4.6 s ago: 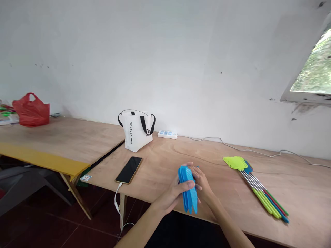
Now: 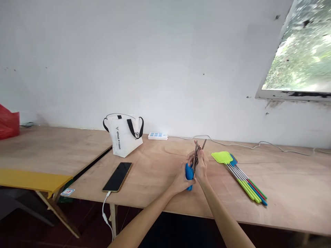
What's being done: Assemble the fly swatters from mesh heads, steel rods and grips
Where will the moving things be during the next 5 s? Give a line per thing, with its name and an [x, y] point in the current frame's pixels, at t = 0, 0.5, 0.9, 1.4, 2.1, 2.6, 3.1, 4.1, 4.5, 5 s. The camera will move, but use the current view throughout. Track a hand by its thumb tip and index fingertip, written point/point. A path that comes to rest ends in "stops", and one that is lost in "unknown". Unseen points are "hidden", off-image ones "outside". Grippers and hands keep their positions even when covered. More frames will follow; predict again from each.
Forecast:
stack of blue mesh heads: [189, 172] [189, 174] [172, 164] [158, 151] [160, 144] [160, 142] [161, 144] [158, 148] stops
bunch of steel rods with blue grips: [195, 164] [195, 164] [196, 162] [188, 167] [186, 171] [186, 171] [185, 171] [185, 168] stops
bunch of steel rods with lime grips: [243, 183] [243, 183] [243, 183] [243, 183] [243, 183] [243, 183] [243, 183] [243, 183] [242, 180] [236, 182]
left hand: [195, 181]/[191, 166] [195, 183]/[192, 163] [179, 168]/[174, 155] [159, 158]/[161, 150] [163, 150]/[163, 145] [161, 149]/[163, 143] [164, 152]/[164, 145] [161, 159]/[159, 151] [159, 159]/[156, 151] [157, 159]/[155, 152]
right hand: [201, 151]/[191, 147] [192, 157]/[190, 156] [197, 150]/[196, 151] [185, 156]/[185, 157] [182, 159]/[181, 158] [182, 159]/[181, 157] [181, 159]/[182, 157] [198, 164]/[197, 158] [229, 174]/[233, 174] [230, 171]/[229, 171]

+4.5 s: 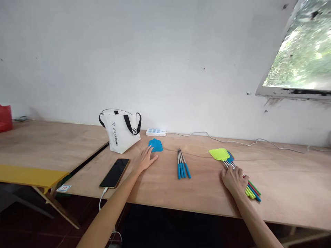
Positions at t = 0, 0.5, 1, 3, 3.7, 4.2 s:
stack of lime-yellow mesh heads: [219, 154] [216, 155] [185, 146] [117, 172] [159, 151] [157, 151]
bunch of steel rods with lime grips: [238, 177] [231, 179] [216, 167] [267, 189] [221, 181] [189, 164]
left hand: [157, 156]/[154, 148] [154, 156]/[153, 148] [152, 150]/[161, 152] [125, 176]/[126, 159] [164, 161]/[165, 153] [170, 172]/[172, 156]
right hand: [225, 171]/[229, 171] [226, 168]/[225, 168] [209, 166]/[199, 159] [254, 167]/[250, 171] [200, 168]/[200, 172] [184, 151]/[185, 148]

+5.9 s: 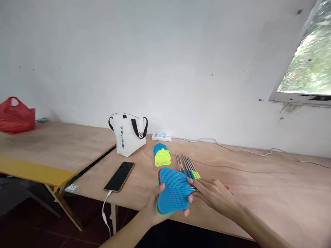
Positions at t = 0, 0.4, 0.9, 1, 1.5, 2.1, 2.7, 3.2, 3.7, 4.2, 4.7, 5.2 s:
stack of blue, red and green mesh heads: [173, 192] [168, 210] [162, 180] [161, 177] [158, 162] [167, 166] [166, 168] [165, 166] [163, 165] [162, 165] [158, 165] [156, 164]
steel rods with blue, red and green grips: [215, 191] [221, 212] [235, 189] [238, 186] [247, 171] [226, 171] [225, 171] [226, 171] [229, 172] stops
left hand: [162, 184]/[183, 167] [155, 195]/[178, 181] unknown
right hand: [195, 191]/[188, 186] [198, 212]/[192, 217] unknown

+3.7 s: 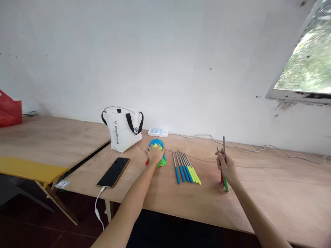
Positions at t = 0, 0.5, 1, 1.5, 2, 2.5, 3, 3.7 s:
stack of blue, red and green mesh heads: [158, 161] [157, 161] [153, 161] [151, 159] [148, 159] stops
steel rods with blue, red and green grips: [224, 167] [225, 167] [223, 168] [223, 167] [215, 163] [204, 167] [202, 166] [205, 165]
left hand: [163, 149]/[159, 145] [163, 148]/[158, 144] [163, 155]/[159, 148] [161, 156]/[157, 148] [170, 147]/[167, 141] [220, 152]/[220, 153] [212, 149]/[217, 161] [214, 160]/[218, 167]
right hand: [219, 153]/[215, 155] [220, 152]/[217, 155] [218, 153]/[214, 155] [218, 153]/[215, 155] [214, 150]/[210, 151] [204, 158]/[202, 164] [203, 162]/[197, 160] [212, 166]/[211, 171]

